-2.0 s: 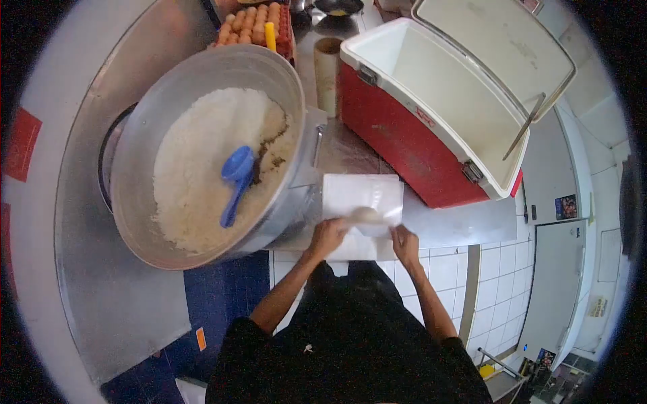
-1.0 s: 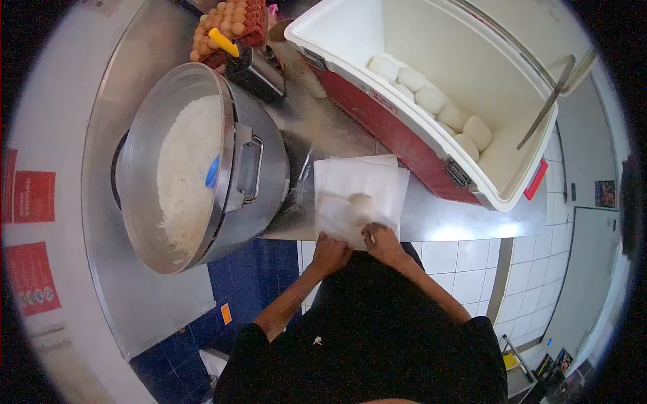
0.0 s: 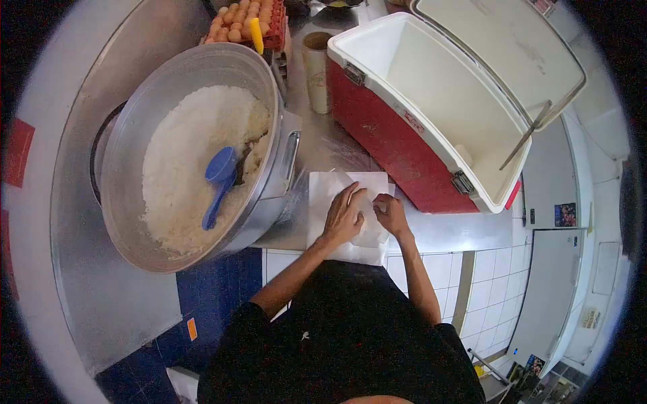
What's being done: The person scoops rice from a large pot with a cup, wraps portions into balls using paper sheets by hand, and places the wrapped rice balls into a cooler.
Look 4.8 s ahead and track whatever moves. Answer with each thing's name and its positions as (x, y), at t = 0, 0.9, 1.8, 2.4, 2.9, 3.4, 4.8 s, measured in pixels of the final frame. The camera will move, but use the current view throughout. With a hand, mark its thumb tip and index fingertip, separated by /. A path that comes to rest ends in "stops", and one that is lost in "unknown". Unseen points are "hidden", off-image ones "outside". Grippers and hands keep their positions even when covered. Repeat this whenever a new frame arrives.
blue plastic scoop: (220, 175) (220, 175) (220, 175) (220, 175) (220, 175) (225, 172) (210, 188)
rice ball in white paper: (368, 209) (349, 224) (344, 227) (462, 206) (422, 131) hidden hidden
left hand: (360, 217)/(363, 190) (330, 225)/(336, 213) (334, 237)/(336, 219) (444, 219)/(435, 188) (376, 234)/(331, 180) (219, 185)/(214, 183) (200, 176)/(205, 179)
right hand: (375, 213)/(374, 205) (361, 238)/(367, 228) (352, 230)/(359, 225) (455, 216)/(469, 179) (414, 124)/(417, 105) (422, 141)/(424, 129) (397, 92)/(394, 86)

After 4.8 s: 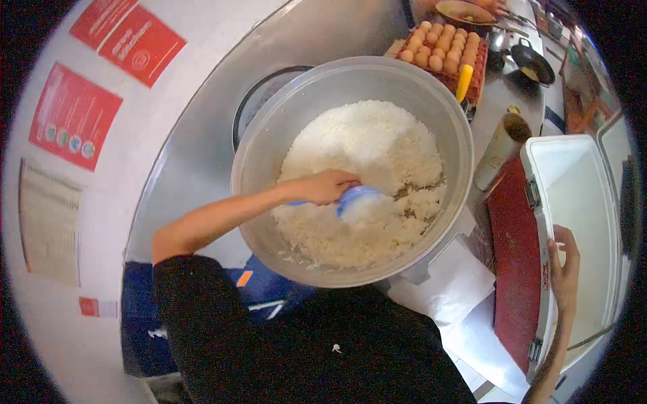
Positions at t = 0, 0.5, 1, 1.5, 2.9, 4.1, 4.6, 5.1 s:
blue plastic scoop: (350, 200) (365, 221) (336, 217) (434, 309) (426, 283) (336, 191) stops
rice ball in white paper: hidden (377, 238) (350, 235) (445, 308) (446, 306) (442, 303) (444, 300) (432, 304)
left hand: (350, 194)/(353, 197) (367, 213)/(377, 219) (332, 225)/(346, 232) (436, 306)/(440, 311) (429, 342)/(426, 320) (431, 288)/(429, 282) (437, 279)/(446, 275) (413, 300)/(420, 298)
right hand: (552, 241)/(554, 231) (552, 238)/(554, 231) (522, 276)/(529, 263) (422, 340)/(431, 328) (430, 343)/(434, 335) (463, 301)/(472, 295) (457, 314)/(456, 311) (440, 325)/(442, 318)

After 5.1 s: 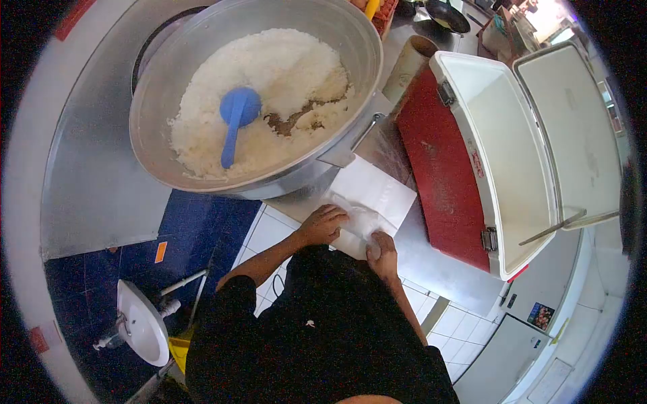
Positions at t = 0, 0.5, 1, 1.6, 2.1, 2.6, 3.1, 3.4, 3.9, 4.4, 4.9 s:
blue plastic scoop: (238, 114) (238, 114) (238, 114) (238, 114) (238, 114) (238, 114) (238, 114) (245, 116) (241, 60) (289, 129) (300, 121)
rice ball in white paper: (360, 222) (363, 218) (362, 221) (423, 197) (543, 239) (471, 180) hidden hidden hidden hidden hidden
left hand: (339, 222)/(345, 219) (360, 203)/(361, 196) (346, 225)/(353, 212) (411, 201)/(412, 176) (492, 294)/(506, 245) (381, 262)/(327, 193) (261, 80)/(271, 59) (243, 112)/(241, 88) (232, 42)/(234, 45) (294, 107)/(299, 116) (293, 94)/(300, 103)
right hand: (374, 244)/(374, 236) (376, 230)/(388, 216) (371, 232)/(375, 225) (413, 210)/(436, 195) (531, 234)/(534, 211) (460, 181)/(468, 163) (461, 185)/(472, 170) (468, 178)/(483, 166) (477, 156)/(485, 149) (504, 144)/(503, 136) (499, 148)/(499, 144)

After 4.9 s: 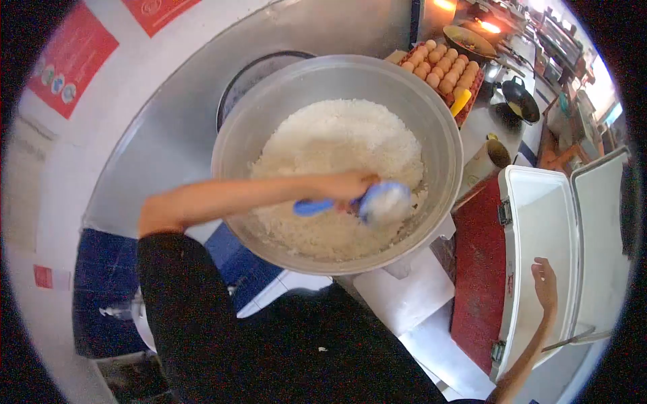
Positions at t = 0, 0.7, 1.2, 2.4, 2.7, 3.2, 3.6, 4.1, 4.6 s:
blue plastic scoop: (370, 204) (329, 178) (387, 290) (407, 280) (369, 178) (320, 145) stops
rice ball in white paper: (388, 205) (380, 182) hidden hidden (410, 301) (408, 302) (411, 294) (417, 301) (412, 295)
left hand: (373, 186)/(376, 195) (371, 208)/(377, 228) (407, 309)/(404, 293) (413, 315)/(412, 300) (412, 321)/(408, 297) (380, 312)/(382, 304) (405, 281)/(411, 271) (405, 302)/(410, 298) (389, 304)/(385, 301)
right hand: (535, 265)/(537, 260) (565, 278)/(570, 267) (379, 337)/(386, 329) (397, 341)/(402, 334) (397, 339)/(401, 330) (408, 331)/(408, 328) (429, 307)/(431, 309) (429, 316)/(429, 315) (401, 319)/(394, 318)

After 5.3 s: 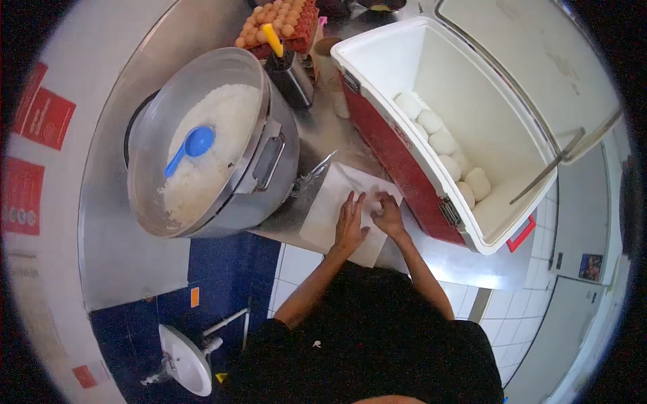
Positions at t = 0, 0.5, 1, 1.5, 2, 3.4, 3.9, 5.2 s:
blue plastic scoop: (195, 144) (195, 144) (195, 144) (195, 144) (195, 144) (195, 144) (195, 144) (188, 172)
rice ball in white paper: (370, 206) (354, 217) (349, 220) (355, 217) (344, 216) (461, 156) hidden hidden
left hand: (369, 226)/(359, 193) (334, 214)/(337, 210) (328, 223)/(333, 217) (349, 206)/(352, 205) (339, 228)/(337, 207) (283, 281)/(258, 245) (172, 139)/(171, 137) (183, 163)/(187, 165)
right hand: (373, 214)/(375, 200) (369, 241)/(365, 234) (365, 234)/(364, 226) (368, 224)/(376, 219) (356, 220)/(365, 218) (445, 150)/(459, 135) (457, 157)/(461, 139) (468, 119)/(465, 112)

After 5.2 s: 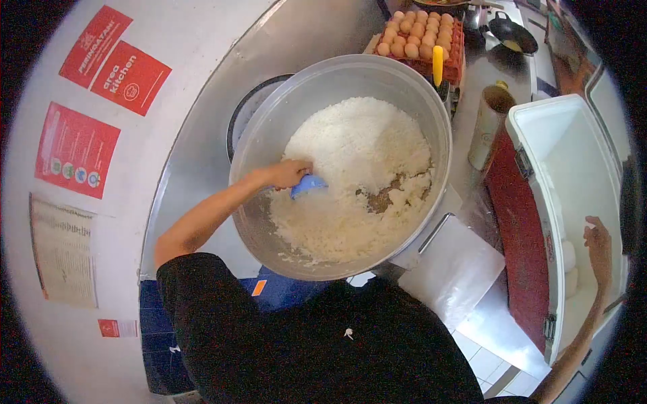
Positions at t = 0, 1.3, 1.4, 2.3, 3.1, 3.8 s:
blue plastic scoop: (308, 185) (318, 174) (305, 199) (465, 277) (459, 298) (465, 316)
molded white rice portion: hidden (344, 166) (324, 180) hidden hidden (459, 297)
left hand: (305, 174)/(309, 176) (341, 211)/(356, 215) (341, 219)/(364, 229) (463, 289)/(463, 268) (457, 309)/(458, 289) (456, 336)/(453, 315)

